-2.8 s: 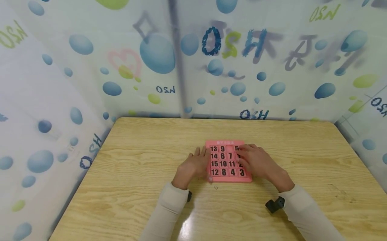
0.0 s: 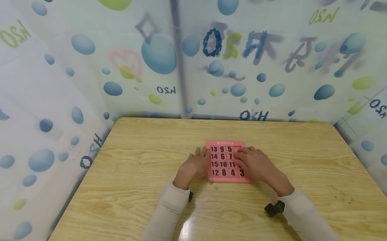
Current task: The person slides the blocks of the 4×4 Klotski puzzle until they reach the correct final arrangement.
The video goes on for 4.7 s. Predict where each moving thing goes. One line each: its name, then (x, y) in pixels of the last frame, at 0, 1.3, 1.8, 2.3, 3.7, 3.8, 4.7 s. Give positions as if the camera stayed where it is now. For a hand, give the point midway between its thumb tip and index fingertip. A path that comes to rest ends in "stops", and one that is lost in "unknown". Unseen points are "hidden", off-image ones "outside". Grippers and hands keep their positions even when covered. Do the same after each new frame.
right hand: (232, 158) (237, 163) (237, 165) (237, 164) (235, 156) (234, 157) (236, 167)

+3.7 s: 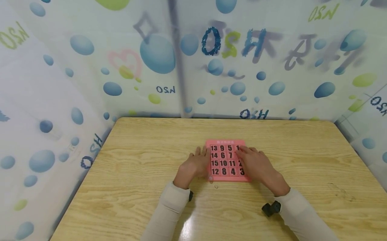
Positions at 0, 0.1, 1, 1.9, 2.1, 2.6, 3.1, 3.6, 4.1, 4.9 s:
pink number 2 tile: (240, 163) (240, 163) hidden (240, 163) (239, 162) (240, 159) (239, 157) stops
right hand: (235, 155) (234, 156) (236, 166) (237, 170) (237, 169) (237, 167) (236, 165) (236, 164) (236, 163) (238, 171)

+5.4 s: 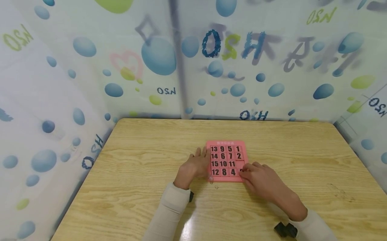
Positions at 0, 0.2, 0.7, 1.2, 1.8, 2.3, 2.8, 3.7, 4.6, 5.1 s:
pink number 3 tile: (241, 171) (241, 171) (240, 166) stops
pink number 4 tile: (233, 172) (233, 172) (233, 172) (233, 172) (233, 172) (234, 171) (234, 171) (237, 172) (241, 172) hidden
right hand: (238, 177) (238, 177) (236, 174) (236, 171) (234, 173) (229, 180) (230, 179) (235, 179) (239, 179) (226, 180)

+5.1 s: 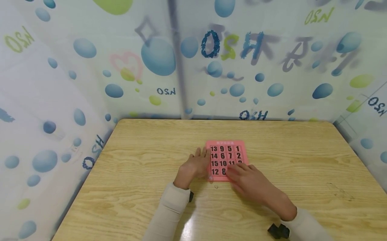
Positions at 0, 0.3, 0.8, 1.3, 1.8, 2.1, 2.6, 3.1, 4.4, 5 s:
pink number 8 tile: (224, 172) (224, 171) (228, 171) (233, 171) (233, 172) hidden hidden hidden hidden hidden
right hand: (225, 179) (221, 181) (225, 181) (230, 181) (223, 181) (215, 182) (216, 181) (221, 181) (212, 173) (212, 177)

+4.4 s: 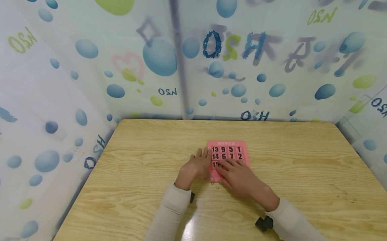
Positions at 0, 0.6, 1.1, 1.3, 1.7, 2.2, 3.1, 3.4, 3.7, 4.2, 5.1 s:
pink number 15 tile: (216, 165) (216, 167) (216, 171) stops
right hand: (213, 174) (214, 178) (214, 181) (214, 181) (213, 171) (211, 166) (212, 173) (212, 174) (213, 168) (211, 159) (211, 162)

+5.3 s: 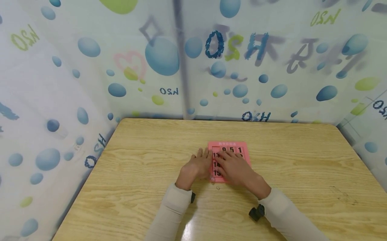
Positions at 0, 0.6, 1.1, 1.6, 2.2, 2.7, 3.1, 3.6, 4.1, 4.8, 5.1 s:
right hand: (212, 163) (215, 162) (218, 158) (213, 157) (212, 158) (225, 158) (227, 158) (224, 159) (220, 159) (230, 157) (235, 157)

